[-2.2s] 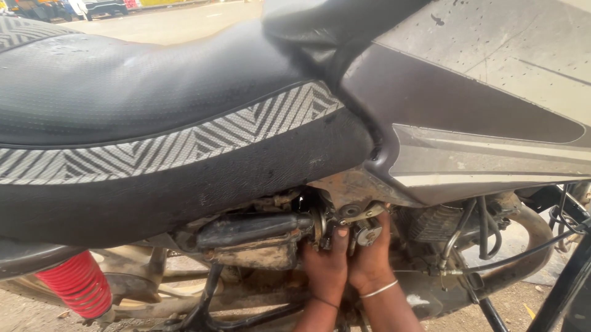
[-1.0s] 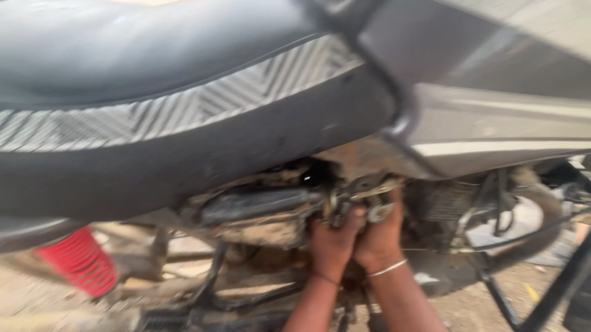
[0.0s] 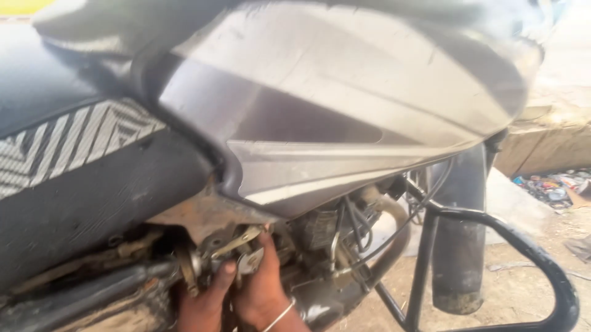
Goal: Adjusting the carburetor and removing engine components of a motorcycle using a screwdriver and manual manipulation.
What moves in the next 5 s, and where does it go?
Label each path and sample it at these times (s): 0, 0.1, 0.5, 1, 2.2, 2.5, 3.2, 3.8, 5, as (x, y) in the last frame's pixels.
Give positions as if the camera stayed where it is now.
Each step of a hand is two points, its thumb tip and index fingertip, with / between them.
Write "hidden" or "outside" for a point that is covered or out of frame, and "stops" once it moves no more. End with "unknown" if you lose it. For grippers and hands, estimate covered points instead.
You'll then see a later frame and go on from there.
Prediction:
left hand: (232, 260)/(221, 246) (235, 260)/(216, 239) (235, 262)/(206, 240) (234, 261)/(223, 248) (225, 266)/(215, 252) (218, 266)/(207, 254) (201, 293)/(218, 256) (207, 277)/(224, 240) (199, 279)/(218, 247)

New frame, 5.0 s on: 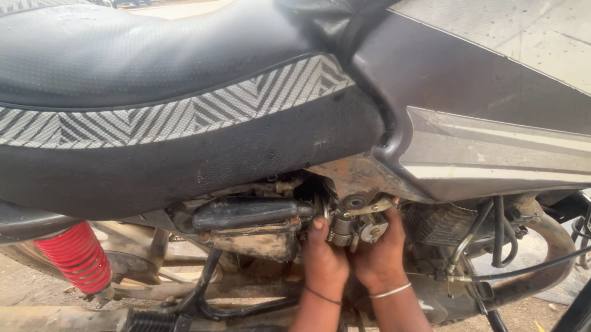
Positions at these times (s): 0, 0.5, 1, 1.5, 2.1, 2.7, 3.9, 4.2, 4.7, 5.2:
metal carburetor: (356, 228) (360, 232) (358, 231) (351, 231) (350, 225) (346, 223) (347, 230) (344, 227) (346, 226) (343, 217)
left hand: (320, 225)/(336, 206) (320, 241)/(330, 220) (330, 230)/(339, 220) (317, 214)/(328, 209) (314, 217)/(327, 211) (313, 241)/(320, 238) (306, 223)/(324, 220) (304, 221)/(325, 225) (307, 222)/(324, 240) (300, 220)/(322, 210)
right hand: (391, 201)/(359, 188) (398, 211)/(369, 198) (401, 212)/(365, 201) (427, 233)/(385, 215) (413, 216)/(375, 204) (398, 189)/(376, 185) (402, 176)/(378, 168) (402, 176)/(381, 164) (395, 175)/(371, 167) (390, 180)/(370, 168)

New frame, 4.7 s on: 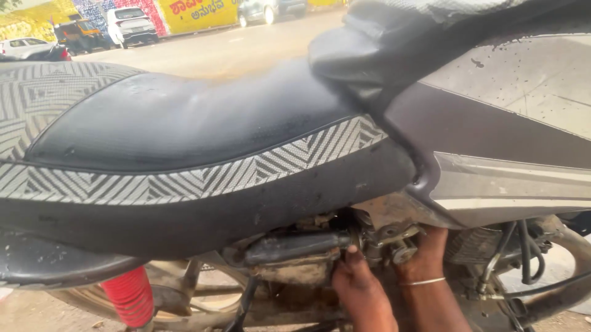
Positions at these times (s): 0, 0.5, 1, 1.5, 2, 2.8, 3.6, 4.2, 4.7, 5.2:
left hand: (347, 244)/(365, 262) (346, 244)/(362, 233) (351, 239)/(366, 226) (354, 235)/(361, 227) (357, 235)/(366, 226) (349, 245)/(361, 229) (380, 257)/(367, 231) (348, 258)/(356, 240) (371, 255)/(367, 244) unknown
right hand: (431, 197)/(404, 188) (427, 202)/(405, 190) (420, 210)/(406, 197) (424, 208)/(398, 201) (427, 210)/(399, 201) (426, 208)/(398, 196) (427, 225)/(408, 214) (428, 231)/(402, 221) (434, 216)/(404, 209) (435, 215)/(401, 209)

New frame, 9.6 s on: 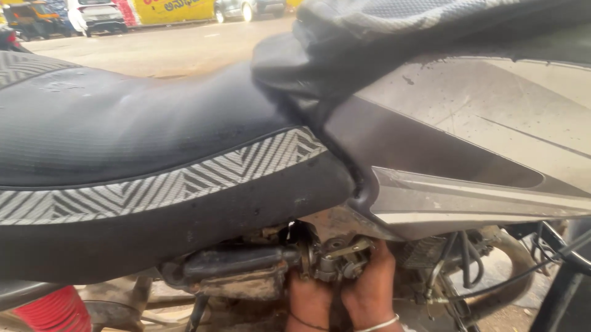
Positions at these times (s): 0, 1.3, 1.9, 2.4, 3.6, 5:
metal carburetor: (338, 263) (344, 259) (348, 260) (350, 258) (342, 246) (346, 251)
left hand: (310, 258)/(317, 249) (324, 278)/(333, 255) (364, 286)/(339, 254) (366, 279)/(346, 251) (330, 256)/(322, 243) (307, 255)/(318, 247)
right hand: (377, 233)/(357, 223) (384, 238)/(366, 226) (370, 242)/(345, 234) (356, 297)/(334, 286) (409, 234)/(378, 221) (381, 228)/(359, 220)

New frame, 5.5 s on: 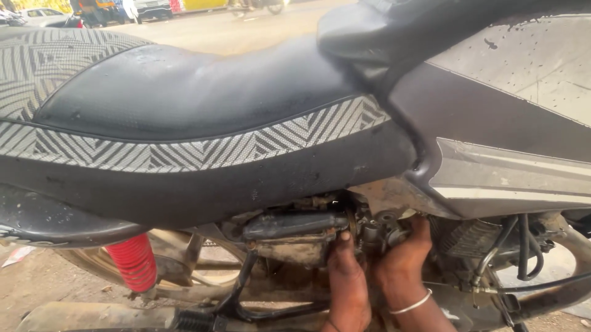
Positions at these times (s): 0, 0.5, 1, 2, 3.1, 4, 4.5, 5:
metal carburetor: (382, 233) (382, 233) (384, 237) (381, 232) (378, 231) (381, 244) (399, 264) (399, 264)
left hand: (342, 231)/(360, 231) (341, 236)/(354, 221) (346, 245)/(364, 258) (373, 233)/(366, 228) (372, 231)/(364, 228) (348, 249)/(361, 246) (366, 264)/(359, 259) (371, 284)/(346, 248)
right hand: (420, 217)/(397, 203) (420, 220)/(393, 206) (418, 213)/(396, 203) (420, 216)/(399, 205) (418, 213)/(401, 204) (421, 304)/(417, 294) outside/(426, 323) (337, 280)/(363, 237)

